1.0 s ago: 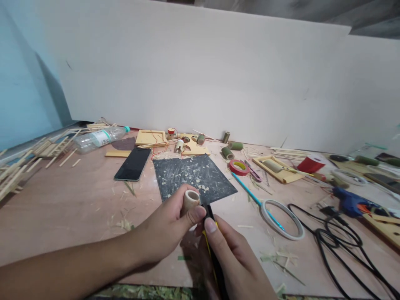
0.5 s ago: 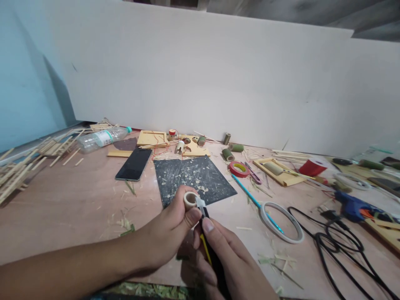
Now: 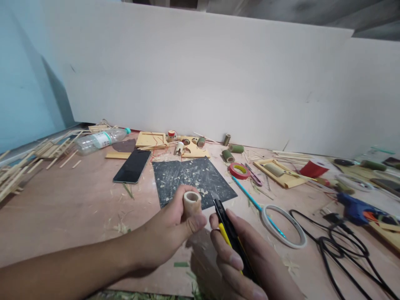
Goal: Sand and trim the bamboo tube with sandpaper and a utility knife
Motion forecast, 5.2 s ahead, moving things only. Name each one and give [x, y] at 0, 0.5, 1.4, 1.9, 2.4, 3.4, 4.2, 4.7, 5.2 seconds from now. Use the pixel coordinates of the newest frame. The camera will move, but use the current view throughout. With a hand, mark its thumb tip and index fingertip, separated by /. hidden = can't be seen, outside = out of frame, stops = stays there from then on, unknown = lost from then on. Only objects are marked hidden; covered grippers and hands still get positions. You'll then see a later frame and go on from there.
black and yellow utility knife: [231, 236] [228, 197] [214, 202] [213, 204] [212, 204] [213, 206] [213, 213] [215, 212] [213, 206]
left hand: [207, 209]/[200, 204] [205, 207]/[196, 205] [213, 207]/[201, 210] [213, 209]/[200, 212] [214, 211]/[196, 214] [213, 221]/[197, 217] [212, 225]/[194, 219] [214, 225]/[195, 216] [213, 220]/[194, 217]
right hand: [222, 211]/[230, 263] [213, 171]/[208, 185] [204, 200]/[208, 215] [203, 204]/[205, 215] [202, 205]/[196, 215] [203, 206]/[207, 221] [201, 211]/[206, 224] [205, 199]/[209, 223] [203, 210]/[203, 223]

